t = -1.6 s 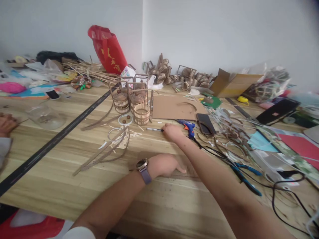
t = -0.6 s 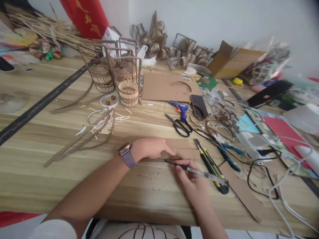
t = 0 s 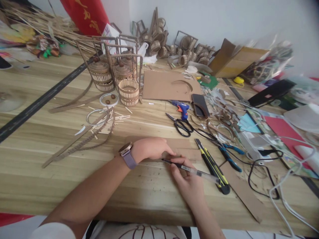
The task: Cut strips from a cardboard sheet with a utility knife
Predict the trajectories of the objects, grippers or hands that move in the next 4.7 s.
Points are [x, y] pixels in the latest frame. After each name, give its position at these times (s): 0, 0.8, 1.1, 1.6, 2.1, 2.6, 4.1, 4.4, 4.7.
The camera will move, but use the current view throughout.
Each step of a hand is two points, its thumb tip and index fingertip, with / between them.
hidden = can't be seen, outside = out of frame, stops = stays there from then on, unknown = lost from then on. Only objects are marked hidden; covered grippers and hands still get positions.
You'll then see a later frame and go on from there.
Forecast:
black and clear pen: [191, 170] [207, 179] [188, 172] [244, 182] [222, 183] [194, 185] [145, 172] [145, 173] [141, 172]
left hand: [161, 153]/[176, 156] [159, 151]/[176, 155] [161, 154]/[176, 157] [160, 152]/[176, 156] [159, 152]/[175, 156] [161, 154]/[177, 158] [138, 150]/[154, 154] stops
right hand: [173, 163]/[171, 163] [187, 169]/[185, 169] [170, 165]/[168, 164] [217, 167]/[216, 168] unknown

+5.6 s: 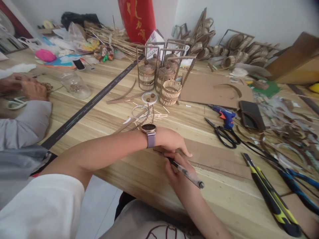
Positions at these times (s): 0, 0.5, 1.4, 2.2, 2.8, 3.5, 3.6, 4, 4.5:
black and clear pen: [183, 171] [228, 181] [206, 171] [214, 169] [302, 199] [218, 145] [215, 143] stops
yellow and black utility knife: [270, 195] [270, 195] [270, 195] [270, 195] [270, 195] [264, 186] [263, 185] [260, 182] [286, 208]
narrow cardboard strip: [204, 149] [204, 149] [204, 149] [204, 149] [204, 149] [194, 146] [193, 146] [196, 145] [199, 145]
left hand: [174, 150]/[190, 157] [173, 152]/[191, 157] [173, 150]/[189, 158] [173, 151]/[187, 158] [173, 152]/[189, 157] [177, 157]/[191, 156] [178, 155]/[191, 155] [185, 141]/[188, 141] [191, 168]/[191, 150]
right hand: [169, 159]/[164, 158] [199, 166]/[195, 165] [180, 162]/[177, 158] [190, 162]/[186, 161] [254, 180]/[250, 187] [234, 151]/[230, 144] [238, 153]/[236, 143] [258, 187]/[263, 187] [297, 193]/[268, 191]

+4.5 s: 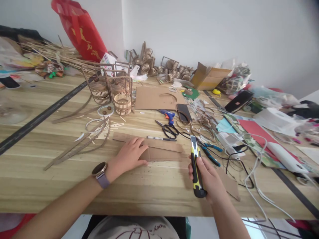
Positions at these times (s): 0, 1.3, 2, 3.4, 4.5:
yellow and black utility knife: [196, 167] [152, 158] [142, 157] [141, 157] hidden
wide cardboard piece: [151, 154] [142, 152] [148, 153] stops
left hand: [147, 164]/[146, 149] [142, 138]/[143, 133] [145, 141]/[144, 129] unknown
right hand: [195, 155]/[190, 161] [155, 161]/[157, 162] [148, 161]/[152, 160] [150, 162]/[151, 161] unknown

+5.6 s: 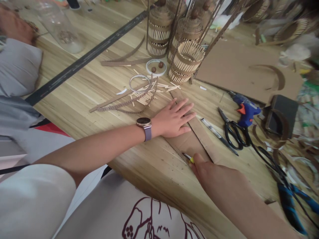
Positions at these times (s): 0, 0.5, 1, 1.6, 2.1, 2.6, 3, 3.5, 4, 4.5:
yellow and black utility knife: [190, 159] [194, 165] [199, 170] [206, 179] [212, 186] [218, 194] [220, 197] [224, 201] [225, 202] hidden
right hand: [194, 167]/[194, 168] [199, 178]/[201, 168] [207, 177]/[208, 176] [228, 192]/[207, 176] [239, 204]/[215, 187] [252, 217]/[228, 206] [239, 210]/[229, 208] [244, 210]/[234, 211] [239, 206]/[234, 210] unknown

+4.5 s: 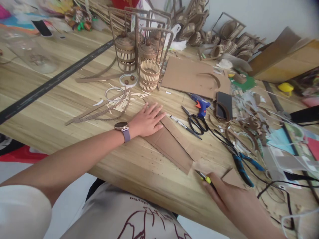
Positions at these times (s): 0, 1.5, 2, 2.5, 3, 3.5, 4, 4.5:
yellow and black utility knife: hidden [161, 145] [178, 160] [195, 176] [176, 159] [161, 145] [162, 146] [159, 144]

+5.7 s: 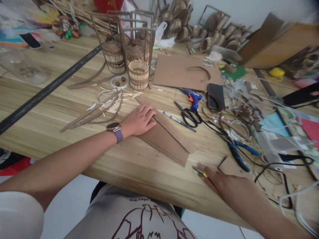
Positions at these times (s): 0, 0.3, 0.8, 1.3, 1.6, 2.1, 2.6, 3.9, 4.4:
yellow and black utility knife: [204, 175] [199, 166] [207, 161] [199, 159] [193, 158] [171, 130] [170, 131] hidden [173, 135]
wide cardboard piece: [159, 137] [159, 137] [156, 139] [159, 127] [157, 137] stops
left hand: [156, 123]/[154, 115] [156, 123]/[156, 113] [152, 152]/[159, 129] [155, 118]/[152, 119] [141, 135]/[134, 142] [166, 111]/[165, 101] [166, 112]/[164, 100] unknown
right hand: [209, 175]/[205, 173] [199, 165]/[192, 157] [192, 142]/[188, 137] unknown

